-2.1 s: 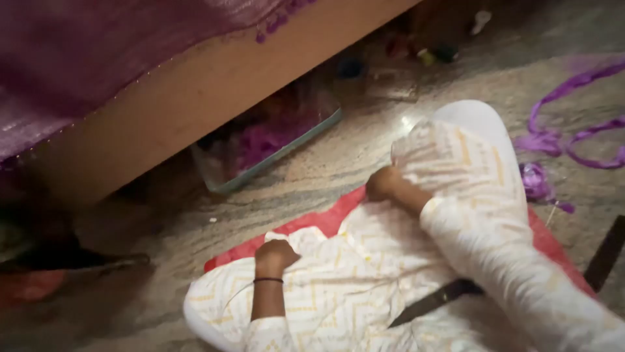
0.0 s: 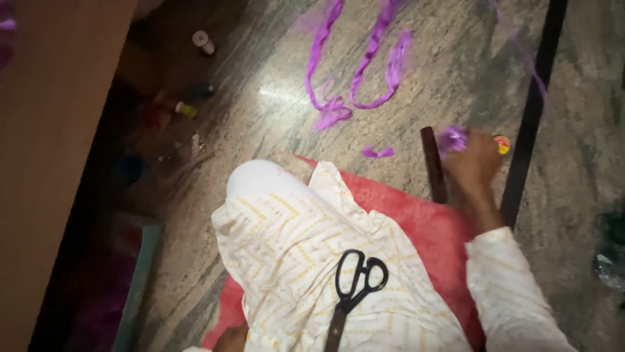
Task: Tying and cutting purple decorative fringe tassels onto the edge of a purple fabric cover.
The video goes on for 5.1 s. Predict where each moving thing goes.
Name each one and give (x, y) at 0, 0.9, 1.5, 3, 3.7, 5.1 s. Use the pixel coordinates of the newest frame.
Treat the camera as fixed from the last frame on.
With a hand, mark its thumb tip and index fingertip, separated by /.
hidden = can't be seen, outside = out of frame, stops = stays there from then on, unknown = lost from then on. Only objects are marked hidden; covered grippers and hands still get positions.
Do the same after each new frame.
purple silk thread skein: (312, 66) (309, 78) (328, 73) outside outside (269, 317)
dark brown comb: (434, 164) (434, 164) (434, 164) (434, 164) (434, 164) (373, 162)
plastic bag of purple thread: (453, 141) (504, 173) stops
right hand: (449, 142)/(464, 133) (347, 111)/(346, 104) (328, 108)/(335, 105) (272, 159)/(270, 160) (242, 170)/(223, 156) (391, 161)/(386, 153)

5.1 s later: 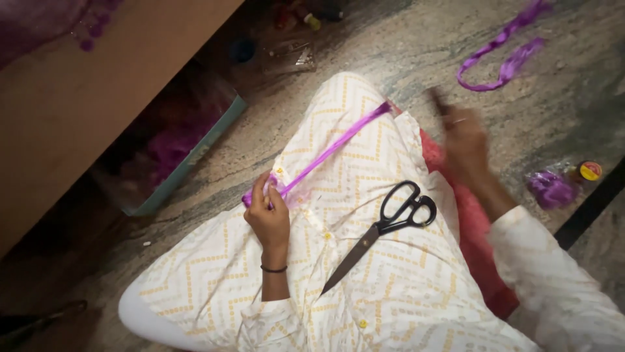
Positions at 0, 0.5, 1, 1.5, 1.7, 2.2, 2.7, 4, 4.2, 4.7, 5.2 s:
purple silk thread skein: (308, 171) (301, 176) (313, 178) (313, 181) (310, 181) (311, 179) (304, 180) (298, 182) (304, 182) stops
dark brown comb: (442, 110) (358, 129) (362, 134) (376, 76) (372, 98) (366, 97) (366, 97) (355, 81) (367, 85) stops
left hand: (271, 186)/(267, 173) (264, 196)/(263, 183) (292, 194)/(293, 181) (296, 195)/(296, 182) (293, 194)/(294, 182) (292, 193)/(295, 181) (281, 193)/(283, 181) (278, 198)/(279, 182) (286, 196)/(287, 182) (283, 198)/(285, 183) (281, 199)/(283, 183)
right hand: (451, 124)/(451, 117) (381, 129)/(375, 115) (374, 133)/(357, 118) (383, 94)/(383, 89) (371, 105)/(378, 107) (383, 97)/(386, 98) (383, 86)/(383, 85) (373, 86)/(385, 88) (383, 84)/(386, 80) (390, 93)/(387, 83) (390, 84)/(390, 82)

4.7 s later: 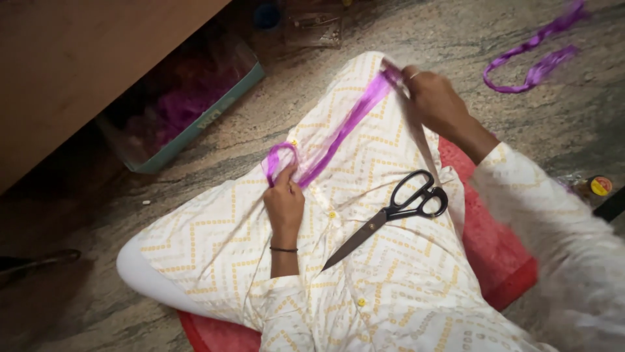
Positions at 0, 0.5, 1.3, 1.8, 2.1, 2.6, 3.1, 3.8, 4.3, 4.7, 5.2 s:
purple silk thread skein: (315, 169) (314, 164) (316, 170) (331, 163) (332, 164) (333, 166) (329, 165) (329, 163) (328, 171) (324, 171) (322, 173)
dark brown comb: (398, 78) (397, 73) (400, 78) (374, 82) (393, 61) (402, 65) (399, 70) (401, 62) (393, 36) (378, 66) (416, 38)
left hand: (292, 180)/(295, 165) (289, 181)/(293, 165) (294, 179)/(297, 164) (318, 176)/(323, 163) (319, 180)/(325, 167) (313, 180)/(318, 168) (310, 180)/(314, 167) (307, 180)/(312, 167) (310, 188)/(313, 175) (306, 187)/(309, 174) (301, 187)/(304, 173)
right hand: (414, 83)/(412, 73) (416, 74)/(415, 72) (405, 85)/(401, 81) (379, 96)/(378, 82) (391, 82)/(390, 72) (400, 83)/(395, 72) (403, 80)/(399, 68) (399, 65)/(402, 55) (393, 57)/(397, 42) (397, 63)/(396, 52) (420, 57)/(416, 53)

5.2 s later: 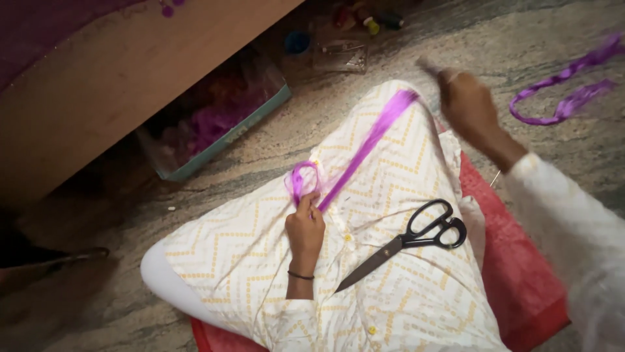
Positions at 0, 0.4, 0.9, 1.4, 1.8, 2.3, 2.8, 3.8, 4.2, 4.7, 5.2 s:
purple silk thread skein: (333, 193) (333, 190) (315, 164) (282, 172) (271, 193) (259, 200) (231, 231) (235, 234) (234, 248) stops
dark brown comb: (434, 73) (454, 125) hidden hidden hidden hidden hidden hidden hidden hidden hidden
left hand: (313, 204)/(317, 191) (308, 203)/(312, 190) (291, 151)/(293, 133) (241, 158)/(238, 141) (231, 173)/(228, 154) (218, 188)/(215, 170) (168, 241)/(163, 226) (149, 256)/(135, 251) (320, 201)/(322, 197) (333, 203)/(325, 198) (343, 206)/(334, 206)
right hand: (436, 92)/(432, 87) (461, 127)/(462, 130) (334, 175)/(323, 170) (365, 157)/(360, 164) (368, 145)/(359, 145) (305, 187)/(303, 197) (347, 171)/(345, 181) (340, 181)/(336, 185) (333, 199)/(332, 204) (344, 208)/(343, 210) (351, 202)/(346, 204)

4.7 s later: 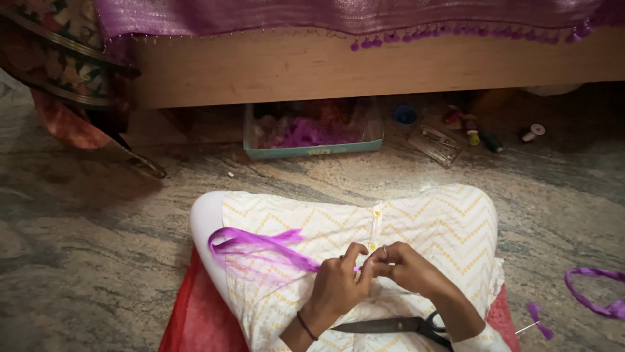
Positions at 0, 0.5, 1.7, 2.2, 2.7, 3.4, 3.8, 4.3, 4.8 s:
purple silk thread skein: (266, 243) (268, 246) (267, 234) (266, 226) (263, 228) (274, 211) (279, 207) (284, 210) (288, 224)
thin metal needle: hidden hidden hidden hidden hidden (398, 154) (393, 187) (402, 197) (389, 205)
left hand: (370, 260)/(366, 252) (378, 268)/(371, 263) (363, 222)/(363, 215) (358, 193)/(357, 190) (354, 196)/(353, 199) (355, 182)/(355, 184) (366, 188)/(367, 187) (373, 195)/(373, 194) (373, 200)/(374, 201)
right hand: (370, 271)/(368, 272) (378, 270)/(373, 269) (405, 215)/(401, 210) (436, 151)/(430, 146) (434, 147)/(443, 151) (411, 162)/(411, 156) (392, 187)/(395, 186) (398, 196)/(404, 196) (401, 209)/(405, 207)

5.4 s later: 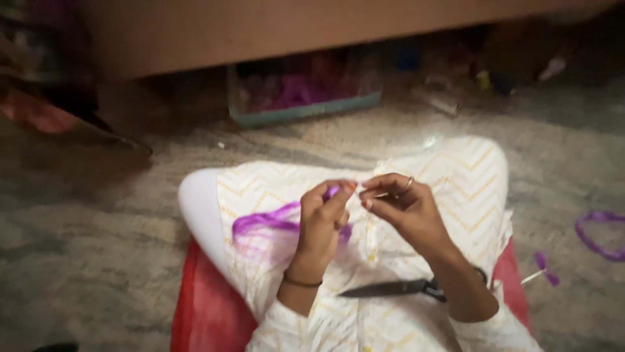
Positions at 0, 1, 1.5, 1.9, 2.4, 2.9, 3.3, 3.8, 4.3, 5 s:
purple silk thread skein: (273, 221) (263, 227) (263, 226) (262, 224) (263, 226) (263, 224) (261, 222) (264, 223) (270, 226) (399, 108)
thin metal needle: (377, 195) (359, 222) (358, 221) (358, 221) (352, 220) (359, 219) (359, 221) (359, 206) (350, 210) (467, 63)
left hand: (349, 188)/(352, 187) (352, 200)/(352, 192) (354, 200)/(351, 193) (349, 196)/(351, 189) (340, 196)/(342, 198) (354, 200)/(349, 193) (361, 218)/(342, 208) (348, 197)/(348, 197) (337, 174)/(344, 168) (315, 162)/(321, 158)
right hand: (368, 204)/(364, 189) (358, 193)/(353, 197) (359, 192)/(353, 196) (362, 192)/(359, 194) (352, 201)/(348, 193) (357, 196)/(353, 196) (361, 197)/(357, 198) (364, 193)/(354, 196) (356, 208)/(353, 217) (479, 73)/(482, 82)

